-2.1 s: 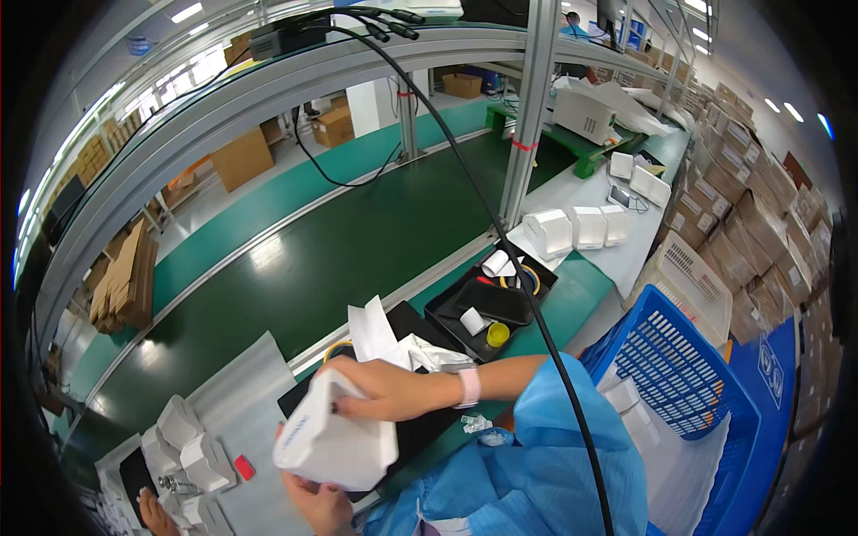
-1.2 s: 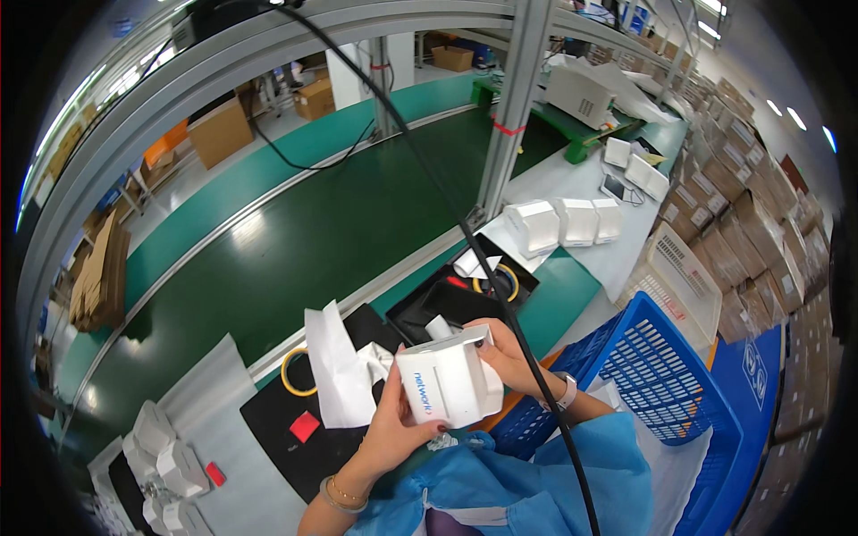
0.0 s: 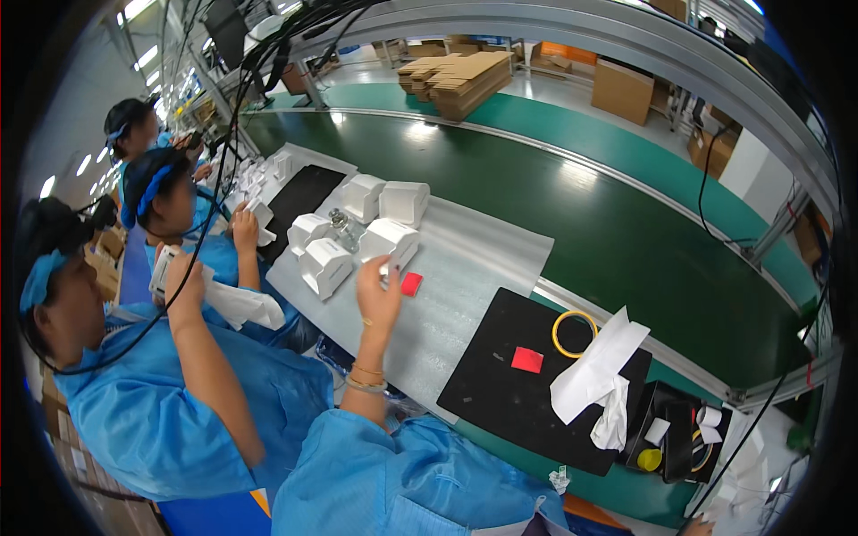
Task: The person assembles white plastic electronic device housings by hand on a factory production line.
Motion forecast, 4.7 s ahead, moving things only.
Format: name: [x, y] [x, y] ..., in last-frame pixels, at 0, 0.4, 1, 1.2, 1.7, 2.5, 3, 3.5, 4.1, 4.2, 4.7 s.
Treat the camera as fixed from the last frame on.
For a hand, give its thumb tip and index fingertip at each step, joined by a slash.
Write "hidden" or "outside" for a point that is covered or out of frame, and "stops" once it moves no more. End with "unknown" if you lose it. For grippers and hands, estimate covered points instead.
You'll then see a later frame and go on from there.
white mini printer with blue logo: [390, 244] [398, 246] [440, 268] [478, 318] [510, 358] [505, 382] [449, 394] [398, 393] [401, 431] [408, 444] [415, 458]
small red pad: [527, 359] [527, 359] [527, 359] [527, 359] [527, 359] [527, 359] [527, 359] [516, 360] [484, 358] [418, 402] [418, 435]
left hand: [397, 270]/[391, 256] [378, 257]/[363, 238] [434, 290]/[407, 254] [466, 348]/[428, 298] [484, 386]/[475, 330] [486, 407]/[490, 334] [435, 411]/[436, 357] [393, 418]/[375, 362] [390, 454]/[390, 391] [397, 468]/[404, 403] [406, 482]/[422, 424]
right hand: [711, 506]/[719, 511] [725, 461]/[742, 454] [549, 385]/[556, 339] [438, 395]/[455, 332] [512, 407]/[549, 326] [481, 418]/[554, 346] [539, 351]/[549, 328] [519, 366]/[520, 338] [500, 382]/[493, 360] [445, 426]/[426, 405] [436, 467]/[403, 442]

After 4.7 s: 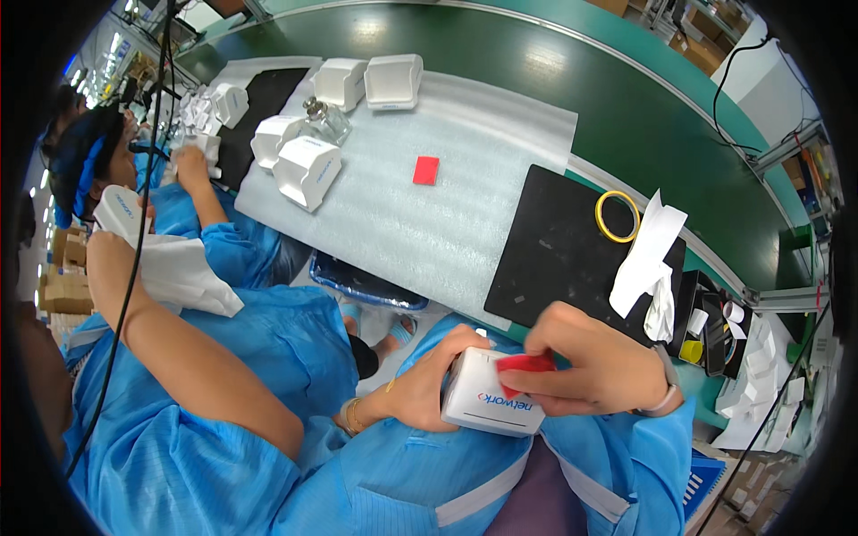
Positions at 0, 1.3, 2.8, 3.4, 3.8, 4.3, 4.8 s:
white mini printer with blue logo: [493, 391] [529, 404] [497, 275] [558, 262] [575, 262] [560, 235] [543, 247]
small red pad: [524, 371] [593, 325] [598, 273] stops
crumpled white cloth: [660, 306] [660, 306] [675, 293] [587, 229] [601, 242] [588, 206] [603, 311]
left hand: [482, 420]/[494, 346] [504, 426]/[542, 365] [479, 316]/[460, 231] [548, 284]/[556, 221] [557, 280]/[587, 231] [559, 277]/[533, 186] [516, 286]/[542, 222]
right hand: [535, 401]/[499, 382] [580, 361]/[567, 353] [682, 296]/[690, 297] [595, 202]/[575, 166] [611, 203]/[584, 185] [590, 233]/[589, 193] [603, 264]/[573, 203]

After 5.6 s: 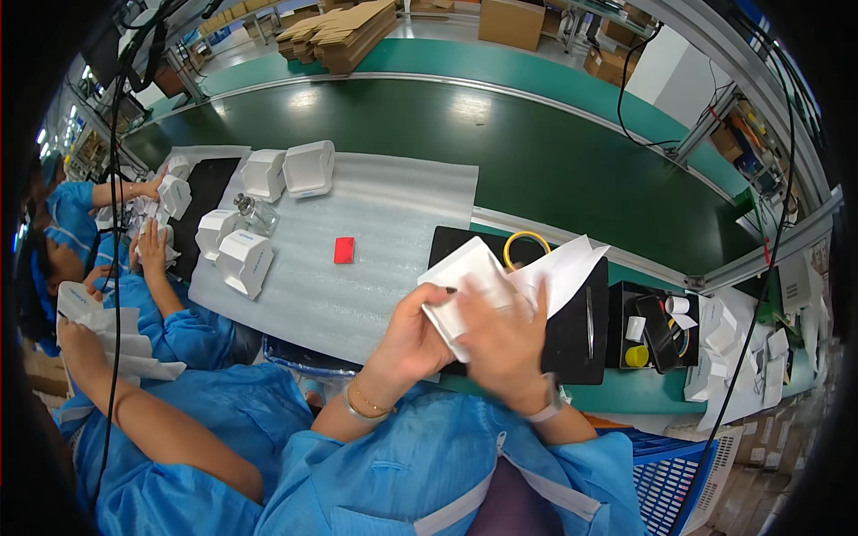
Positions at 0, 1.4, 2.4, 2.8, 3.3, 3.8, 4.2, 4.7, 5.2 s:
white mini printer with blue logo: [468, 295] [464, 281] [448, 293] [438, 319] [450, 323] [455, 321] [458, 322] [461, 317] [446, 325]
crumpled white cloth: [515, 295] [595, 313] stops
left hand: [451, 294]/[478, 277] [470, 320]/[413, 255] [418, 324]/[429, 254] [380, 291]/[442, 255] [397, 305]/[460, 278] [404, 300]/[465, 276] [403, 300]/[466, 275] [403, 304]/[459, 275] [366, 295]/[436, 263]
right hand: [475, 333]/[474, 301] [452, 343]/[534, 274] [474, 357]/[517, 305] [432, 392]/[494, 286] [446, 392]/[504, 290] [451, 389]/[509, 289] [453, 389]/[514, 289] [434, 377]/[463, 287] [564, 390]/[552, 365]

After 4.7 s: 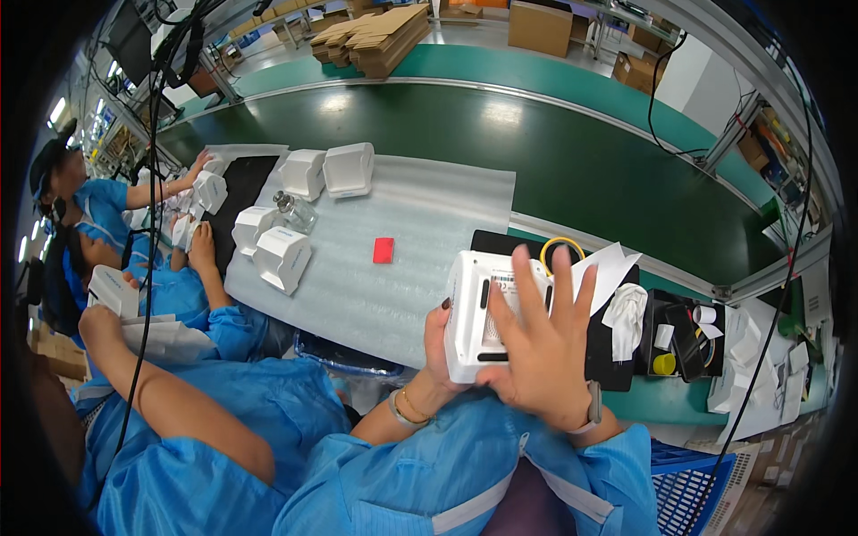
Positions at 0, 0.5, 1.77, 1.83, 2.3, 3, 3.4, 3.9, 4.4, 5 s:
white mini printer with blue logo: [496, 318] [481, 326] [418, 314] [421, 310] [541, 288] [552, 338] [550, 344] [545, 338] [555, 361] [551, 355]
left hand: [440, 305]/[493, 278] [404, 295]/[471, 266] [405, 246]/[478, 251] [403, 247]/[474, 248] [495, 347]/[473, 265] [507, 405]/[502, 303] [529, 421]/[518, 274] [524, 420]/[513, 265] [534, 455]/[553, 326] [518, 441]/[537, 291]
right hand: [471, 374]/[499, 288] [596, 386]/[584, 364] [502, 397]/[506, 383] [509, 401]/[513, 390] [538, 323]/[586, 276] [588, 305]/[568, 293] [560, 306]/[537, 295] [556, 308]/[524, 297] [556, 318]/[504, 311] [563, 317]/[512, 305]

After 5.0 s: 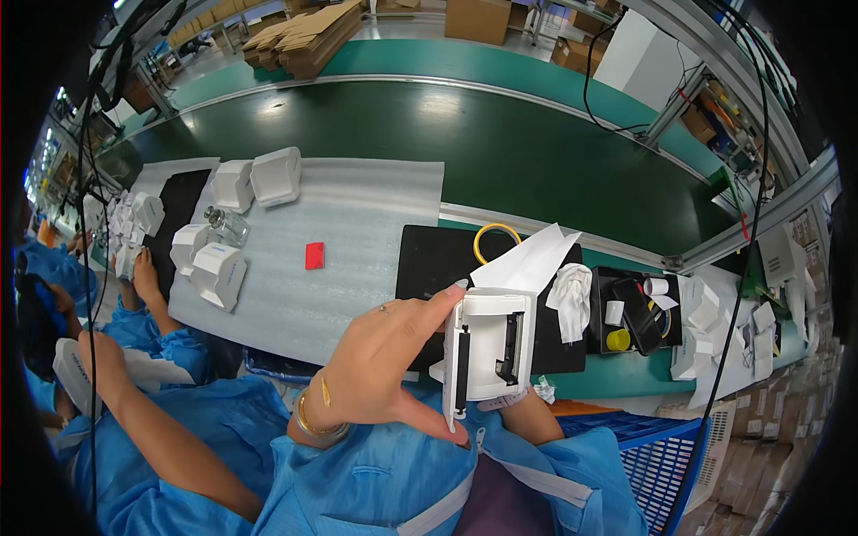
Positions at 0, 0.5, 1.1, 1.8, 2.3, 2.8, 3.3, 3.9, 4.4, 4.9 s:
white mini printer with blue logo: [488, 348] [489, 353] [485, 355] [424, 314] [431, 314] [532, 355] [741, 325] [728, 300] hidden hidden
left hand: [462, 442]/[457, 286] [461, 454]/[463, 309] [433, 470]/[450, 336] [385, 310]/[380, 252] [388, 309]/[391, 255] [456, 324]/[470, 301] [477, 390]/[512, 371] [467, 404]/[488, 391] [469, 385]/[498, 371] [328, 266]/[328, 248]
right hand: [500, 307]/[446, 299] [500, 311]/[450, 299] [503, 301]/[453, 298] [456, 288]/[443, 275] [469, 316]/[462, 284] [560, 358]/[546, 357] [746, 348]/[738, 344] [731, 305]/[729, 307] [699, 261]/[698, 262] unknown

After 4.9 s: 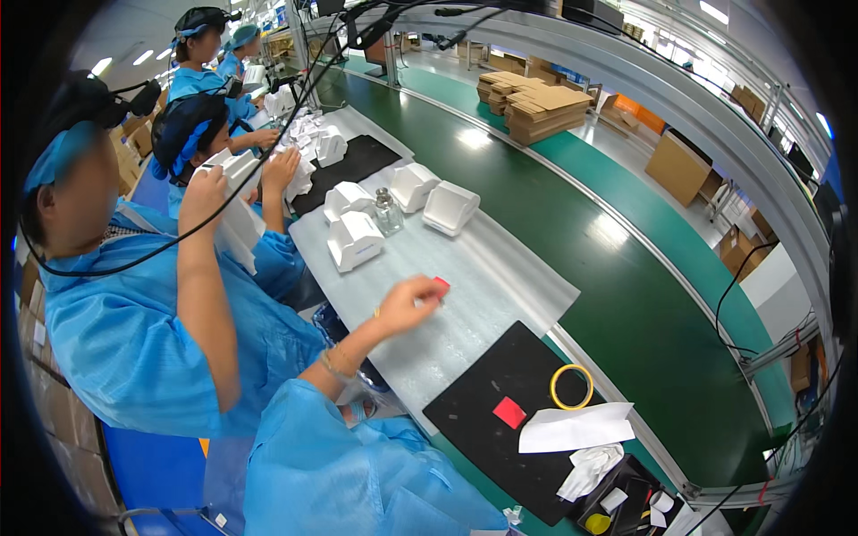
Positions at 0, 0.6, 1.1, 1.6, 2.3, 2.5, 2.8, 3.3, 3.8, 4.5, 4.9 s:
white mini printer with blue logo: [450, 208] [464, 216] [512, 284] [505, 378] [525, 419] [513, 418] [514, 412] [502, 400] [512, 421] [509, 428] [524, 420]
left hand: [438, 307]/[448, 294] [455, 218]/[441, 203] [496, 293]/[476, 232] [479, 391]/[473, 305] [497, 425]/[533, 359] [487, 428]/[525, 357] [478, 431]/[518, 352] [486, 425]/[511, 354] [473, 435]/[522, 368] [472, 400]/[526, 408] [492, 371]/[527, 390]

